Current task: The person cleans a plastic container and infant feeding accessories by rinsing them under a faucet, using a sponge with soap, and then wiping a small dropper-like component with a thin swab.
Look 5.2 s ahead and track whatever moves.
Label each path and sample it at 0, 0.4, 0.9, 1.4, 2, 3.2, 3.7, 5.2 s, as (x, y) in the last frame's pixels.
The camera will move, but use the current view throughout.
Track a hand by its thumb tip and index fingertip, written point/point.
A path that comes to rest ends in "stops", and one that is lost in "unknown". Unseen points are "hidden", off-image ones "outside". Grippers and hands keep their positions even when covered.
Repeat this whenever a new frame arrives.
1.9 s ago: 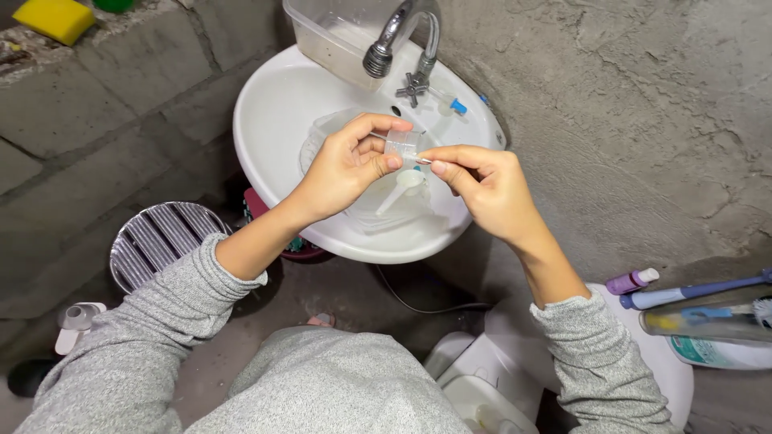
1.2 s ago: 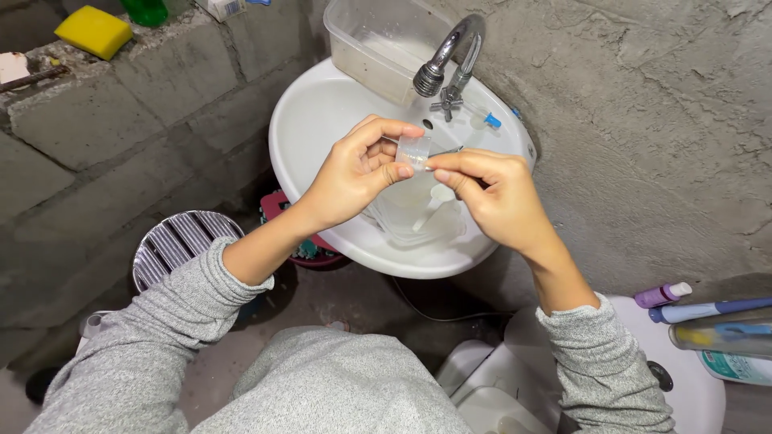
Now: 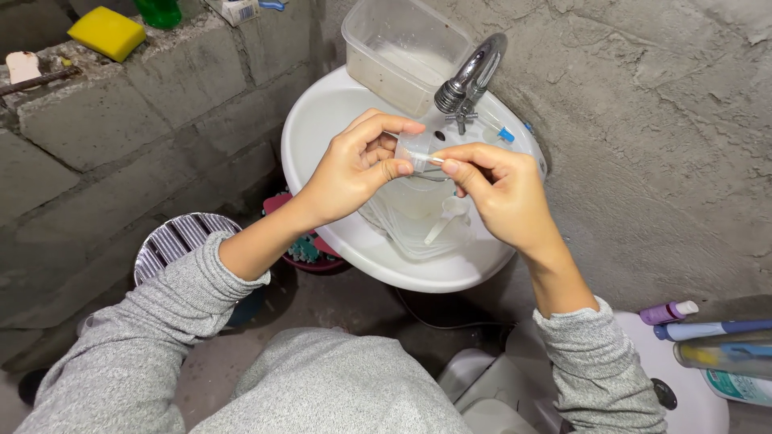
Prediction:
small clear plastic cup: (414, 151) (410, 153) (409, 153) (474, 178) (535, 173) hidden (583, 184) (583, 184)
thin white cleaning swab: (433, 159) (427, 168) (431, 168) (537, 214) (598, 224) (610, 209) (677, 237) (549, 211)
white and blue dropper cap: hidden hidden hidden hidden hidden (557, 208) (576, 206) (517, 192)
left hand: (410, 168)/(419, 131) (409, 169)/(418, 132) (407, 170)/(416, 132) (471, 161)/(482, 174) (496, 199)/(492, 198) (575, 193)/(571, 202) (573, 209)/(585, 212) (493, 161)/(503, 166)
right hand: (446, 165)/(436, 157) (439, 173)/(432, 165) (445, 175)/(436, 165) (492, 203)/(485, 188) (550, 189)/(545, 183) (616, 215)/(612, 207) (640, 224)/(636, 212) (535, 203)/(529, 209)

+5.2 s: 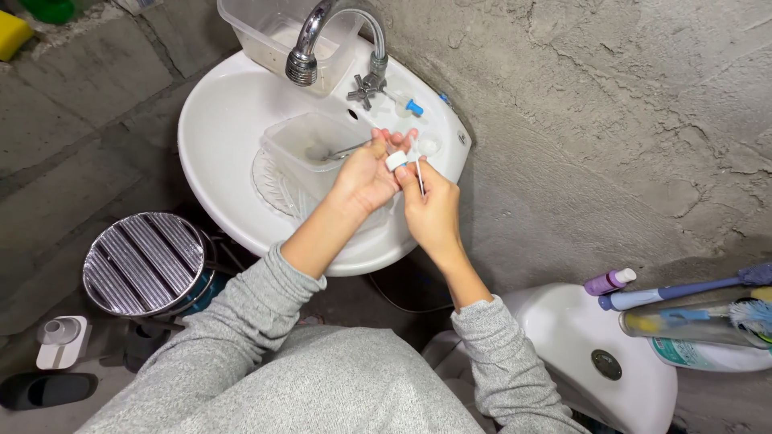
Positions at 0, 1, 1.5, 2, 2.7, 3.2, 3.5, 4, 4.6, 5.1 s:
thin white cleaning swab: (420, 177) (467, 196) (497, 201) (498, 197) (513, 208) (517, 205) (519, 203) (511, 214) (511, 214) (478, 187)
white and blue dropper cap: (396, 160) (384, 168) (388, 183) (389, 189) (387, 189) (382, 181) (387, 191) (393, 194) (402, 201) (402, 201)
left hand: (377, 129)/(387, 135) (387, 184)/(394, 154) (385, 194)/(402, 166) (390, 203)/(403, 175) (386, 200)/(398, 176) (366, 186)/(394, 167) (384, 199)/(398, 175) (384, 193)/(403, 180) (386, 197)/(411, 182) (393, 194)/(408, 182)
right hand: (402, 170)/(403, 177) (437, 198)/(420, 176) (414, 200)/(409, 197) (410, 197)/(409, 197) (409, 207)/(405, 201) (415, 205)/(413, 203) (414, 201)/(412, 196) (419, 209)/(415, 202) (420, 214)/(416, 207) (469, 182)/(474, 179)

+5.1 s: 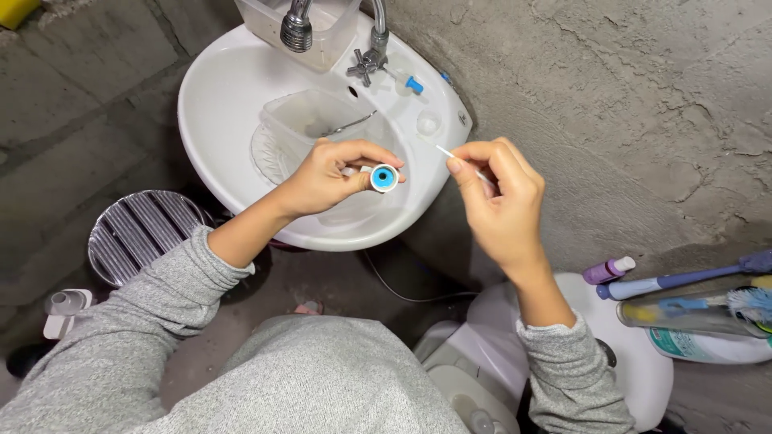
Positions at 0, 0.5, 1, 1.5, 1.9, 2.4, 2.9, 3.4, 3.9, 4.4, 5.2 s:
thin white cleaning swab: (464, 165) (438, 121) (456, 91) (431, 156) (405, 140) (389, 142) (385, 159) (373, 143) (376, 151) (377, 158) (408, 161)
white and blue dropper cap: (384, 177) (416, 140) (421, 114) stops
clear dropper tube: (351, 171) (396, 139) (385, 120) (382, 115) (386, 120) (372, 118) (367, 115) (351, 112) (358, 128) stops
left hand: (380, 175)/(395, 163) (419, 152)/(430, 102) (384, 97)/(403, 97) (366, 98)/(374, 96) (388, 117)/(403, 113) (368, 111)/(382, 121) (364, 105)/(379, 123) (349, 109)/(349, 112) (344, 112)/(356, 112) (347, 112)/(359, 114) (346, 124)/(360, 117)
right hand: (455, 161)/(460, 157) (429, 140)/(434, 151) (441, 95)/(455, 107) (409, 137)/(410, 131) (404, 142)/(411, 145) (398, 152)/(397, 147) (390, 155)/(386, 155) (382, 153)/(380, 145) (386, 161)/(381, 156) (385, 167)/(382, 164) (415, 165)/(415, 162)

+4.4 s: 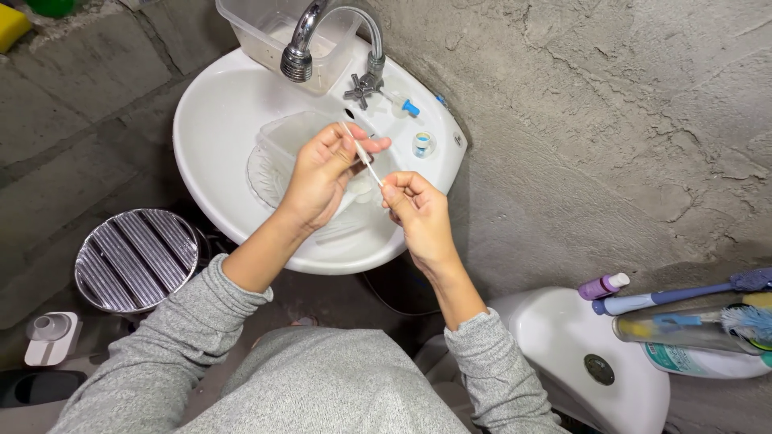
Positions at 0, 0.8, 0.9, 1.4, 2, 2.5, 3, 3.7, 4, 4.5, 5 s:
thin white cleaning swab: (378, 180) (409, 183) (400, 168) (394, 173) (391, 183) (403, 193) (403, 185) (393, 188) (393, 187) (393, 191) (381, 191)
clear dropper tube: (357, 145) (355, 149) (364, 152) (365, 166) (371, 181) (373, 169) (373, 157) (376, 173) (375, 167) (380, 174) (363, 173)
left hand: (348, 136)/(361, 138) (347, 147)/(361, 140) (353, 160)/(369, 153) (357, 169)/(372, 163) (365, 182)/(374, 178) (361, 161)/(362, 150) (358, 149)/(356, 137) (377, 173)/(364, 163) (375, 171)/(368, 159) (379, 178)/(377, 169) (364, 181)/(370, 172)
right hand: (386, 189)/(382, 185) (416, 187)/(415, 184) (421, 183)/(418, 175) (413, 179)/(410, 169) (416, 190)/(405, 181) (412, 201)/(410, 197) (414, 197)/(410, 195) (394, 197)/(400, 195) (398, 194)/(401, 195) (397, 197)/(401, 200) (389, 195)/(380, 201)

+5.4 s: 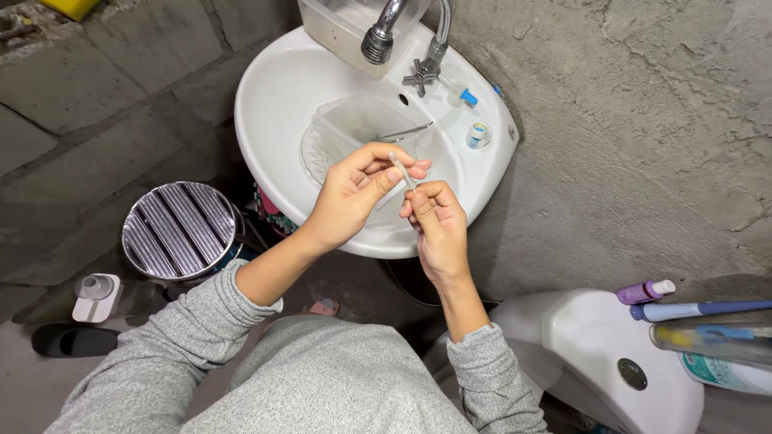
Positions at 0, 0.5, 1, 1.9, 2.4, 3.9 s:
thin white cleaning swab: (411, 184) (375, 183) (347, 187) (326, 185) (312, 165) (310, 159)
clear dropper tube: (399, 168) (354, 161) (332, 165) (295, 150) (284, 141) (272, 128)
left hand: (396, 171)/(408, 161) (356, 162)/(375, 165) (335, 165)/(354, 171) (302, 152)/(332, 147) (288, 147)/(303, 148) (276, 131)/(302, 117)
right hand: (419, 192)/(413, 197) (382, 189)/(376, 193) (350, 188)/(357, 181) (333, 186)/(331, 186) (316, 176)/(320, 173) (314, 167)/(316, 167)

